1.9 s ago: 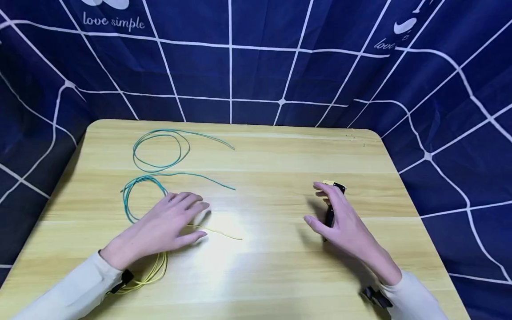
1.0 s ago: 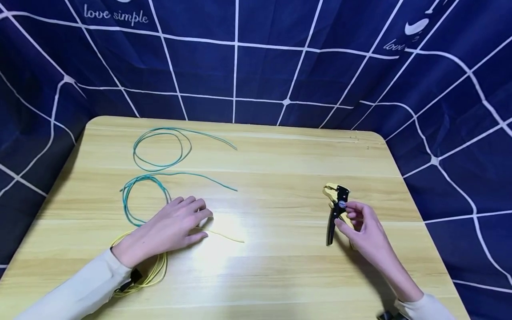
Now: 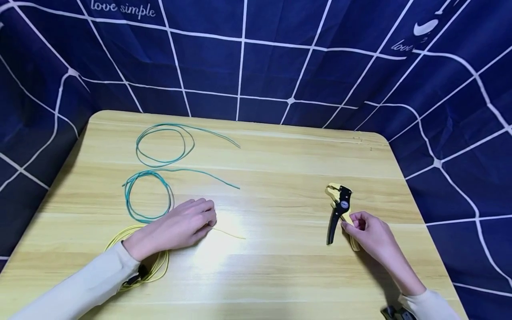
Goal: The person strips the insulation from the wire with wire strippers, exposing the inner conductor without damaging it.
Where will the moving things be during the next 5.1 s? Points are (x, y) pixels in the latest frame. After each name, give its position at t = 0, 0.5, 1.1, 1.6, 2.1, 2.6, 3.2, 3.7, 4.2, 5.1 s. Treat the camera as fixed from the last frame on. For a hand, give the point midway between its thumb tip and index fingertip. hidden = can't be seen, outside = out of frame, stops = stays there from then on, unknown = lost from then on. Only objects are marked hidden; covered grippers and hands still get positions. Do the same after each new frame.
yellow and black wire stripper: (342, 208) (344, 207) (343, 207) (341, 203) (340, 208) (336, 205) (322, 210) (302, 212) (288, 217) (270, 222)
coiled yellow wire: (150, 260) (150, 259) (151, 259) (150, 259) (151, 260) (151, 260) (151, 260) (150, 261) (150, 262) (136, 250)
left hand: (215, 228) (215, 224) (219, 223) (217, 223) (217, 223) (217, 223) (220, 221) (221, 221) (225, 220) (227, 224)
right hand: (356, 225) (358, 223) (354, 223) (350, 221) (332, 221) (325, 217) (314, 224) (296, 231) (284, 238) (269, 242)

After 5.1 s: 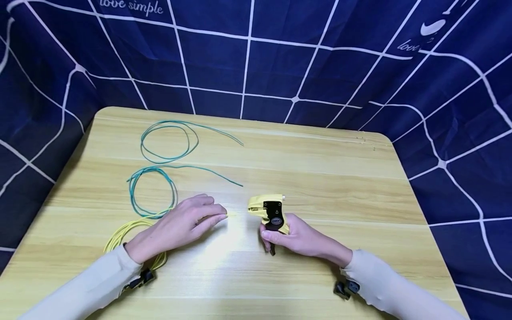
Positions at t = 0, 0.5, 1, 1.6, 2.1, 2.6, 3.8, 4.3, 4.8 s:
yellow and black wire stripper: (274, 219) (265, 223) (260, 224) (259, 224) (260, 224) (259, 224) (258, 222) (260, 219) (262, 219)
right hand: (271, 240) (266, 247) (262, 249) (260, 248) (261, 248) (261, 248) (258, 247) (260, 243) (260, 243)

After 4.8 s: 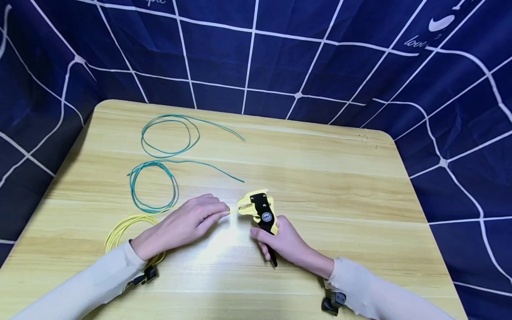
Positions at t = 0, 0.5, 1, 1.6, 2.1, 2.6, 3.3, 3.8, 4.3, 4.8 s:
yellow and black wire stripper: (264, 216) (269, 215) (272, 215) (282, 213) (295, 205) (299, 204) stops
coiled yellow wire: (138, 238) (138, 238) (138, 238) (139, 239) (140, 238) (139, 238) (146, 245) stops
left hand: (234, 217) (235, 220) (235, 223) (235, 225) (234, 223) (233, 222) (225, 193) (229, 179) (232, 174) (235, 176)
right hand: (262, 240) (264, 232) (270, 219) (286, 212) (299, 204) (304, 204) stops

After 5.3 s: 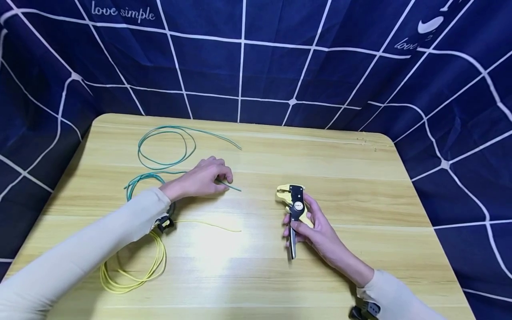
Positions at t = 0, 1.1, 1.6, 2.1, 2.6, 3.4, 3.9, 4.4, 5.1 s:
yellow and black wire stripper: (296, 210) (295, 202) (299, 199) (300, 200) (292, 194) (269, 193) (262, 193) stops
right hand: (303, 208) (294, 211) (290, 216) (287, 217) (283, 215) (265, 216) (258, 214) stops

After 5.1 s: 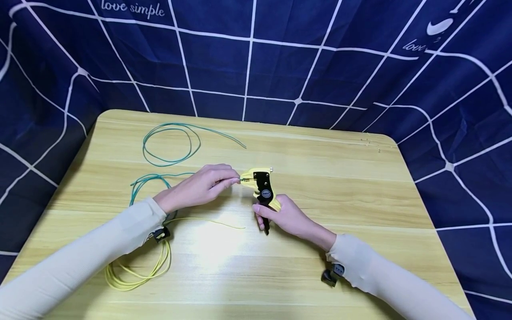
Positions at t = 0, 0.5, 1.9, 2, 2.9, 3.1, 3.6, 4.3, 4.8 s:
yellow and black wire stripper: (265, 192) (265, 192) (266, 188) (266, 187) (273, 189) (274, 191) (281, 194) (296, 189) (294, 189)
tightly coiled green wire: (156, 190) (155, 190) (153, 195) (153, 195) (154, 194) (154, 193) (155, 195) (157, 195) (159, 201)
left hand: (244, 183) (244, 183) (240, 187) (240, 186) (241, 184) (241, 186) (243, 193) (243, 197) (241, 182)
right hand: (263, 216) (264, 216) (267, 212) (267, 211) (269, 198) (274, 198) (283, 198) (300, 193) (297, 193)

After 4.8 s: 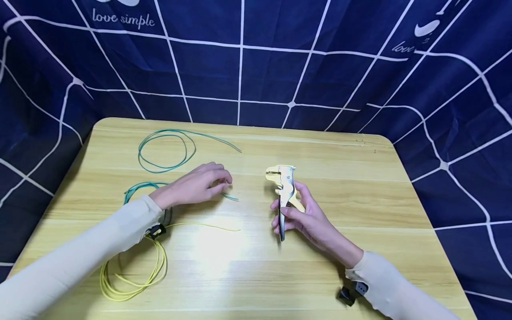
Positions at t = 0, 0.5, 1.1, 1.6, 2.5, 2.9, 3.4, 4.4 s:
yellow and black wire stripper: (287, 192) (288, 196) (289, 197) (288, 195) (285, 192) (285, 186) (283, 178) (277, 163)
left hand: (235, 186) (235, 163) (238, 150) (238, 145) (239, 149) (240, 147) stops
right hand: (291, 196) (292, 198) (294, 200) (292, 199) (287, 197) (282, 196) (276, 190) (269, 179)

